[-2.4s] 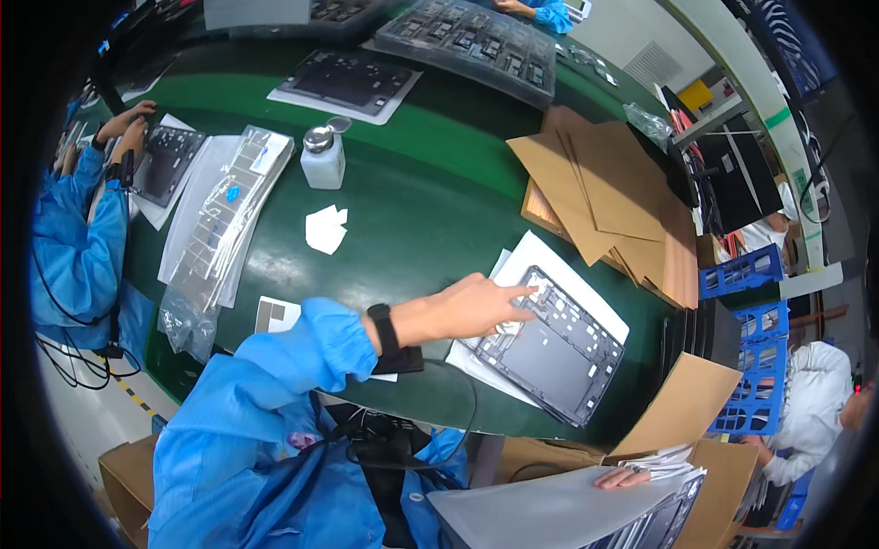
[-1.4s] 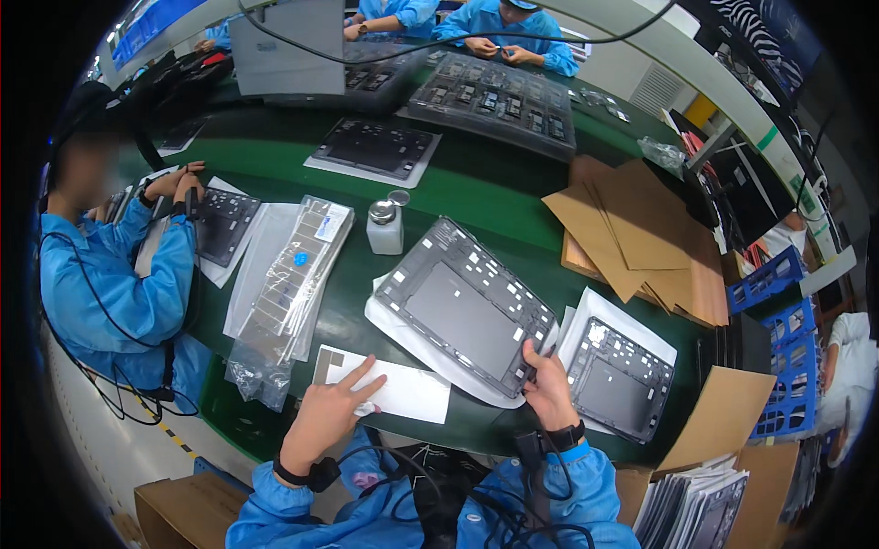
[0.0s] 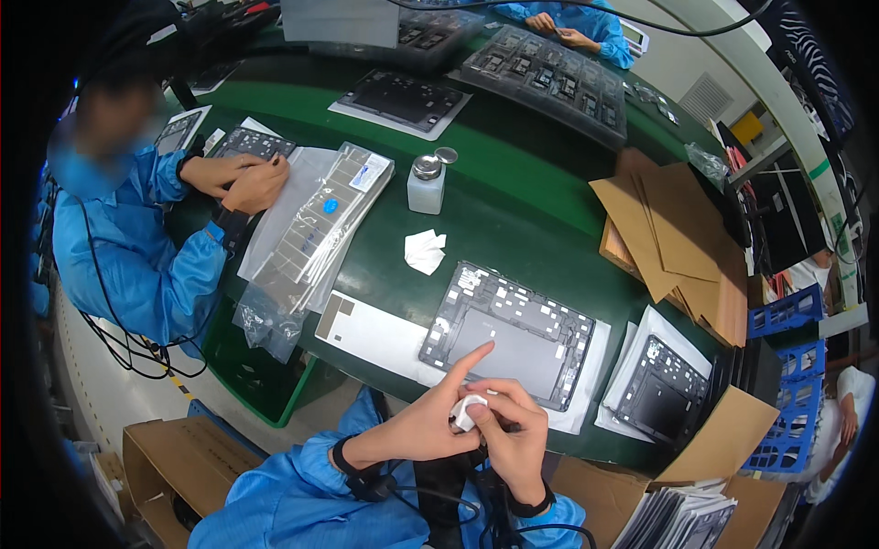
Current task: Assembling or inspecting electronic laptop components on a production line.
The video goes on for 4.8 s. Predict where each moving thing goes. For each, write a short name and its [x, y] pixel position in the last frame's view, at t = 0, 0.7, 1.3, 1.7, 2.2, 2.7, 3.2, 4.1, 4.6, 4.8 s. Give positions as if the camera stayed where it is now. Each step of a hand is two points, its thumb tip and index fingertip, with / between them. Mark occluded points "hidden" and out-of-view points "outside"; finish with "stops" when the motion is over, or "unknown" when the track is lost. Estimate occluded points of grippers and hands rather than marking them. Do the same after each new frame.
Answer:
crumpled white wipe: [467, 412] [525, 364] [515, 302] [516, 304] [518, 302] [353, 382] hidden hidden hidden hidden
black tweezers: hidden [545, 393] [539, 304] [540, 307] [540, 308] [480, 317] [408, 326] [387, 319] [405, 306] [406, 304]
left hand: [478, 440]/[489, 350] [489, 396]/[485, 396] [472, 366]/[493, 340] [472, 365]/[492, 339] [472, 363]/[494, 337] [314, 371]/[367, 396] [355, 359]/[344, 344] [363, 345]/[358, 323] stops
right hand: [466, 406]/[465, 390] [525, 364]/[507, 350] [520, 303]/[529, 305] [523, 304]/[529, 305] [528, 307]/[531, 304] [401, 389]/[397, 379] [379, 323]/[388, 323] [373, 323]/[377, 312] [386, 308]/[394, 303] [388, 306]/[394, 303]

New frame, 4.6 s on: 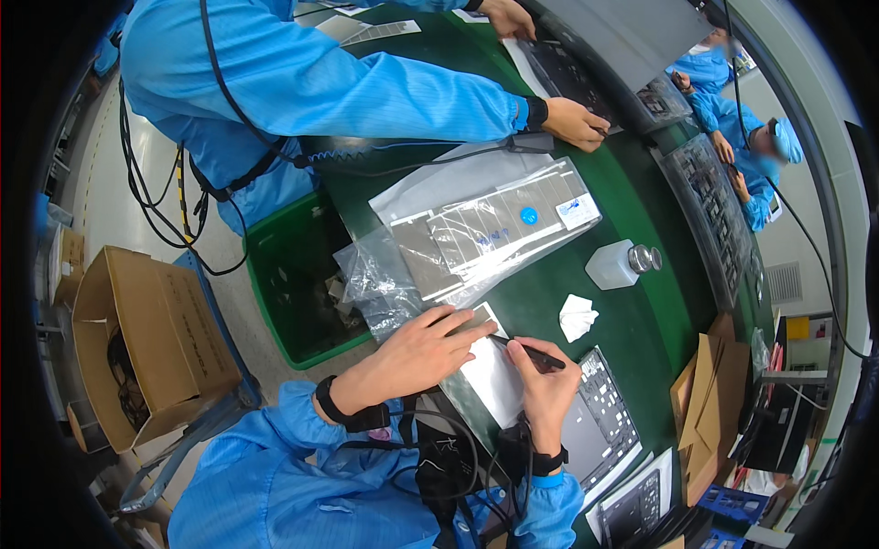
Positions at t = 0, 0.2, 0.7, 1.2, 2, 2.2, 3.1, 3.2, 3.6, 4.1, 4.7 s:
black tweezers: [532, 353] [533, 351] [529, 353] [655, 467] [640, 455] stops
left hand: [468, 361]/[476, 341] [470, 359]/[476, 340] [469, 360]/[470, 346] [556, 450]/[542, 440] [593, 427]/[617, 428] stops
right hand: [514, 344]/[519, 341] [516, 343]/[519, 340] [513, 347]/[514, 342] [647, 465]/[653, 462] [632, 453]/[638, 450] stops

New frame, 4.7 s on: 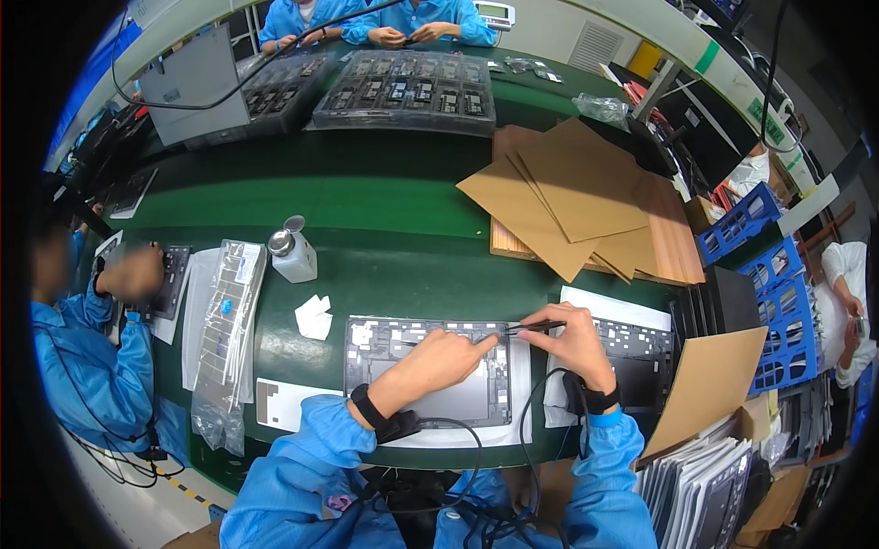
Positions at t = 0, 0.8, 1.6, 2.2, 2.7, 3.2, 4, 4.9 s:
gray device chassis with white liner: [427, 372] [427, 372] [434, 357] [439, 165] [401, 180] [337, 176] stops
gray device chassis with white liner: [630, 362] [630, 362] [630, 362] [630, 362] [630, 362] [630, 362] [610, 365] [434, 381]
black tweezers: [534, 327] hidden [536, 360] hidden hidden hidden [603, 433] [530, 414]
left hand: [474, 359]/[493, 334] [461, 358]/[494, 328] [371, 378]/[352, 344] [367, 432]/[355, 387] [369, 435]/[358, 392] [444, 393]/[440, 377] [565, 340]/[551, 328] [352, 361]/[349, 363]
right hand: [523, 337]/[528, 326] [558, 422]/[550, 406] [511, 367]/[522, 364] [498, 185]/[497, 182] [437, 183]/[441, 189] [510, 475]/[499, 462] [603, 422]/[595, 421] [519, 412]/[538, 393]

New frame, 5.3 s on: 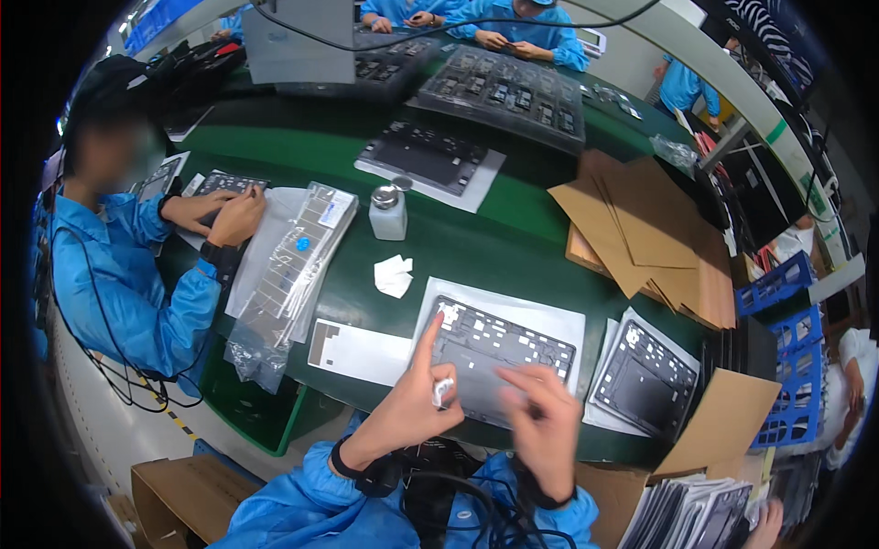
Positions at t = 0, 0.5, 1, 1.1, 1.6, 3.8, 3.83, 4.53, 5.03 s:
crumpled white wipe: [442, 393] [550, 365] [498, 334] [497, 333] [499, 335] [358, 382] [358, 382] [409, 404] hidden
black tweezers: [571, 400] [575, 376] [514, 331] [511, 329] [514, 332] [380, 325] [381, 325] [620, 380] [599, 369]
left hand: [460, 404]/[437, 317] [456, 403]/[451, 334] [453, 398]/[470, 370] [454, 399]/[471, 371] unknown
right hand: [504, 397]/[505, 380] [543, 364]/[535, 353] [505, 330]/[516, 328] [503, 328]/[514, 327] [507, 334]/[513, 328] [365, 331]/[371, 324] [366, 330]/[372, 323] [607, 381]/[615, 373] [586, 370]/[590, 362]

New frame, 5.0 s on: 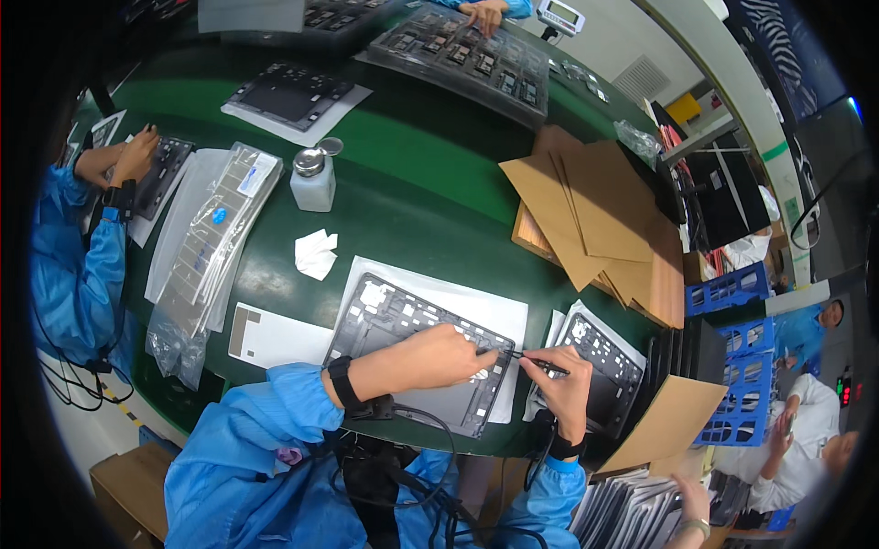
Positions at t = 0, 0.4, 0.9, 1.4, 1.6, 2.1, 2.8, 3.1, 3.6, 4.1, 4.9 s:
gray device chassis with white liner: [419, 357] [419, 357] [419, 357] [419, 357] [419, 357] [419, 357] [419, 357] [428, 357] [420, 351] [439, 305] [421, 129]
crumpled white wipe: hidden hidden hidden hidden hidden hidden hidden [369, 341] [350, 306] [332, 271] [308, 338]
black tweezers: [540, 362] [533, 360] [533, 360] [535, 360] [532, 360] [571, 376] [562, 423] [494, 397] [504, 377] [547, 343] [499, 166]
left hand: [466, 376]/[490, 352] [458, 364]/[486, 346] [460, 363]/[484, 348] [467, 363]/[490, 349] [465, 365]/[494, 347] [458, 368]/[503, 346] [455, 362]/[496, 343] [363, 347]/[365, 324] [344, 345]/[332, 327] [345, 269]/[334, 264] [312, 341]/[309, 328]
right hand: [526, 362]/[531, 355] [520, 362]/[525, 354] [522, 362]/[527, 354] [520, 363]/[527, 353] [520, 364]/[525, 352] [554, 379]/[563, 371] [556, 408]/[549, 413] [484, 398]/[505, 392] [500, 380]/[520, 373] [521, 335]/[521, 322] [486, 162]/[487, 169]

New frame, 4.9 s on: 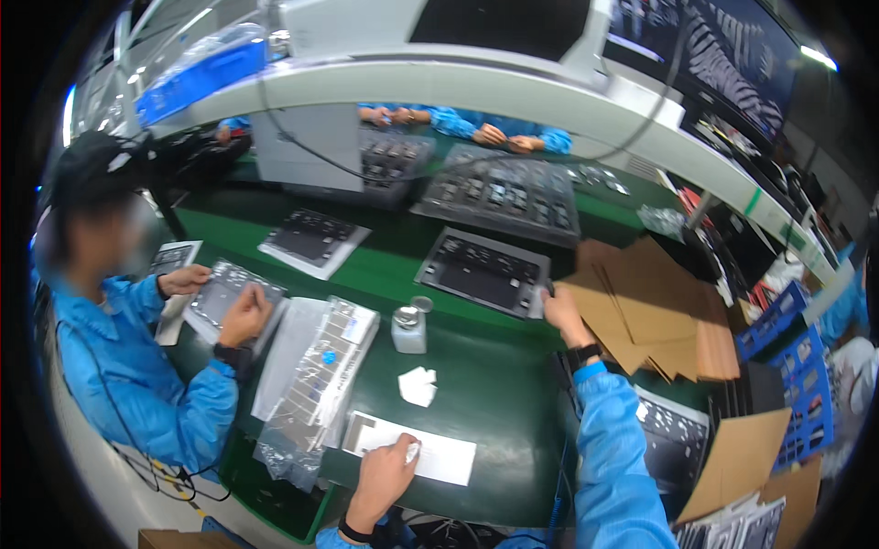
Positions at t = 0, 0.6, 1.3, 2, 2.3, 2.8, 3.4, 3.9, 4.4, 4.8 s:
gray device chassis with white liner: [481, 272] [514, 289] stops
gray device chassis with white liner: [669, 442] [662, 444] [674, 431] [649, 437] [657, 442] [661, 458] [668, 433] [504, 428] [515, 439] [513, 439]
crumpled white wipe: [412, 452] [616, 417] [633, 399] [590, 386] [601, 391] [642, 439] [644, 407] [402, 399] [435, 412] [489, 475]
black tweezers: [549, 288] [651, 507] [647, 506] hidden hidden hidden hidden [606, 461] [590, 468] [512, 476]
left hand: [416, 454]/[413, 444] [627, 419]/[604, 416] [639, 404]/[629, 397] [605, 387]/[597, 394] [615, 392]/[608, 397] [645, 444]/[641, 426] [652, 409]/[640, 401] [421, 393]/[424, 398] [446, 411]/[432, 409] [503, 486]/[484, 429]
right hand: [538, 288]/[540, 293] [650, 493]/[645, 493] [646, 495]/[642, 494] [592, 493]/[603, 478] [554, 485]/[575, 449] [539, 492]/[548, 489] [557, 484]/[567, 485] [591, 449]/[576, 450] [585, 468]/[595, 461] [480, 474]/[480, 464]

